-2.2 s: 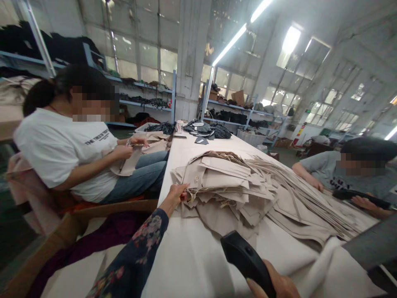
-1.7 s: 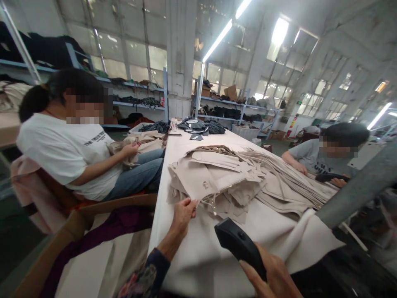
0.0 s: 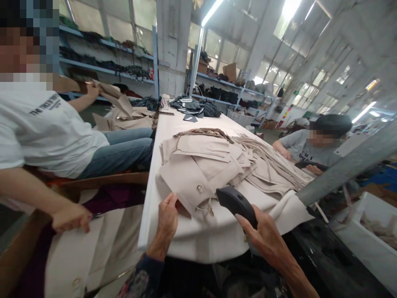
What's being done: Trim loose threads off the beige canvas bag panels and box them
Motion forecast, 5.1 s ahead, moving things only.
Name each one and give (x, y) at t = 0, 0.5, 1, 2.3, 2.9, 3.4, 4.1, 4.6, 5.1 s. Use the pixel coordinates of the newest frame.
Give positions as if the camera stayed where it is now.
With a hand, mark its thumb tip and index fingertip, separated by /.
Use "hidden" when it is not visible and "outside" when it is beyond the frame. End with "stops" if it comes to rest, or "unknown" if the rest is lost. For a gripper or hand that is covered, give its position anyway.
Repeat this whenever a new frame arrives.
black handheld thread trimmer: (237, 205) (220, 230) (236, 213) (264, 222) (221, 215) (242, 214) (237, 258) (234, 222) (236, 221)
beige canvas bag panel with clasp: (191, 178) (194, 179) (194, 186) (208, 239) (184, 264) (159, 268) (155, 267) (164, 280) (160, 282)
left hand: (181, 193)/(184, 195) (186, 194)/(187, 195) (188, 211)/(191, 214) (217, 197)/(227, 186) (192, 213)/(200, 200) (158, 211)/(161, 198) (198, 262)/(202, 245) (194, 262)/(198, 247) (191, 251)/(192, 241)
right hand: (240, 214)/(241, 217) (224, 246)/(225, 241) (240, 226)/(240, 221) (272, 246)/(269, 235) (225, 230)/(228, 222) (245, 226)/(251, 230) (244, 279)/(245, 271) (238, 238)/(241, 237) (239, 236)/(242, 234)

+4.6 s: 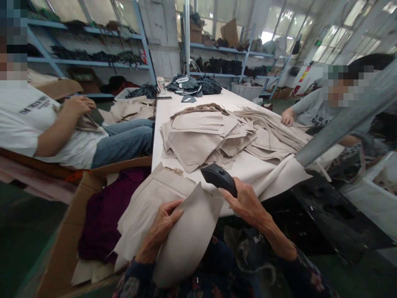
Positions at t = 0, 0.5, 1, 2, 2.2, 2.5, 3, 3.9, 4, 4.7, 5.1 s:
black handheld thread trimmer: (220, 179) (222, 179) (241, 185) (201, 178) (215, 167) (202, 183) (216, 162) (200, 172) (190, 170) (209, 158) (231, 175)
beige canvas bag panel with clasp: (164, 219) (154, 222) (118, 156) (138, 172) (137, 172) (133, 173) (133, 177) (122, 180) (117, 186) (99, 163) (111, 176)
left hand: (187, 208)/(192, 201) (183, 201)/(186, 196) (158, 142)/(164, 140) (184, 198)/(190, 194) (185, 198)/(190, 194) (184, 198)/(190, 195) (185, 200)/(190, 193) (155, 153)/(162, 157) (156, 156)/(162, 158) (97, 107)/(113, 110) (178, 182)/(185, 181)
right hand: (222, 190)/(226, 190) (223, 188)/(228, 188) (242, 194)/(245, 193) (205, 185)/(210, 184) (214, 175)/(220, 176) (207, 190)/(211, 188) (216, 169)/(222, 172) (202, 181)/(204, 179) (194, 179)/(196, 175) (210, 166)/(215, 165) (230, 184)/(233, 183)

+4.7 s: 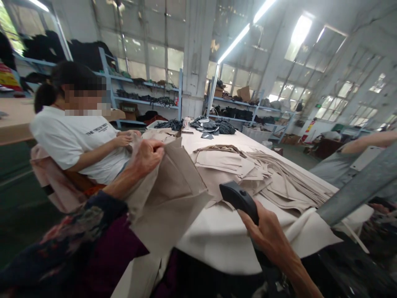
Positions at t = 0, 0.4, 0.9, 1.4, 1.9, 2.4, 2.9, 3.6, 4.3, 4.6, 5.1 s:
black handheld thread trimmer: (239, 201) (258, 222) (234, 234) (225, 226) (228, 218) (233, 217) (239, 217) (223, 202) (232, 201) (232, 203) (258, 213)
beige canvas bag panel with clasp: (169, 195) (180, 212) (178, 216) (174, 216) (169, 211) (120, 231) stops
beige canvas bag panel with clasp: hidden hidden hidden hidden (219, 159) (219, 159) (224, 166) (212, 181) (206, 182) (203, 179) (212, 183)
left hand: (164, 149)/(171, 150) (203, 219)/(208, 219) (188, 217)/(192, 210) (188, 218)/(191, 207) (170, 217)/(181, 210) (176, 176)/(175, 181) (210, 177)/(206, 183) (209, 206)/(206, 217) (197, 207)/(194, 214) (184, 190)/(182, 191) (202, 196)/(201, 192)
right hand: (241, 209)/(243, 209) (259, 232)/(260, 232) (239, 248)/(240, 243) (229, 237)/(232, 236) (232, 231)/(234, 219) unknown

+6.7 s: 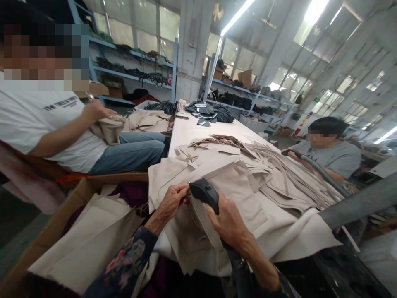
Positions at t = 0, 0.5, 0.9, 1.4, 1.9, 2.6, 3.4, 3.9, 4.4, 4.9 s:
black handheld thread trimmer: (205, 194) (214, 200) (234, 192) (238, 267) (235, 236) (231, 216) (221, 199) (237, 196) (327, 240) (295, 293)
beige canvas bag panel with clasp: (217, 192) (222, 189) (218, 203) (228, 203) (229, 204) hidden (215, 210) (221, 223) (249, 177) (229, 207)
left hand: (194, 189)/(195, 194) (193, 190)/(194, 195) (195, 194)/(196, 196) (195, 196)/(196, 194) (197, 204)/(196, 198) unknown
right hand: (208, 203)/(212, 203) (217, 207)/(220, 207) (236, 202)/(241, 203) (248, 294)/(247, 280) (240, 254)/(240, 248) (234, 228)/(235, 223) (222, 211)/(226, 209) (239, 204)/(243, 207) (335, 259)/(325, 248) outside

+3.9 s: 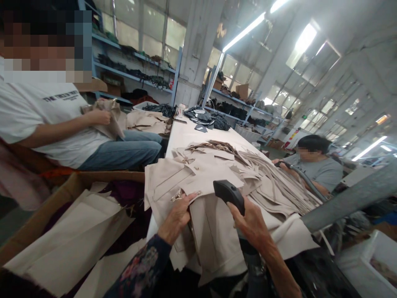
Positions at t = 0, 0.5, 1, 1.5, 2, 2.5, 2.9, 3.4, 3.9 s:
black handheld thread trimmer: (230, 195) (301, 232) (274, 279) (263, 237) (229, 236) (212, 225) (222, 203) (218, 208) (235, 222)
beige canvas bag panel with clasp: (214, 219) (241, 178) (222, 206) (211, 213) (219, 232) (220, 235) (211, 236) (214, 247) (221, 250)
left hand: (199, 193)/(197, 189) (220, 189)/(224, 179) (220, 242)/(223, 238) (203, 252)/(211, 258) (200, 203)/(202, 206) (192, 200)/(195, 201) (190, 203)/(194, 204) (206, 217)/(208, 211) (214, 235)/(213, 211)
right hand: (232, 202)/(234, 206) (305, 246)/(300, 240) outside/(281, 292) (264, 250)/(264, 246) (234, 252)/(235, 248) (214, 238)/(218, 235) (223, 216)/(227, 217) (220, 217)/(225, 217) (239, 236)/(241, 236)

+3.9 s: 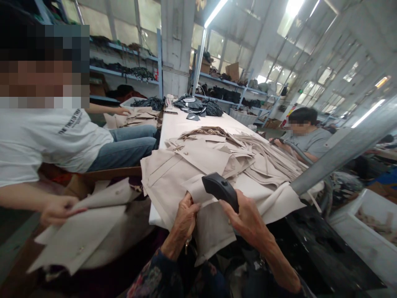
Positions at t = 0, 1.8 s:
black handheld thread trimmer: (221, 190) (205, 203)
right hand: (224, 200)/(227, 201) (207, 216)/(213, 214)

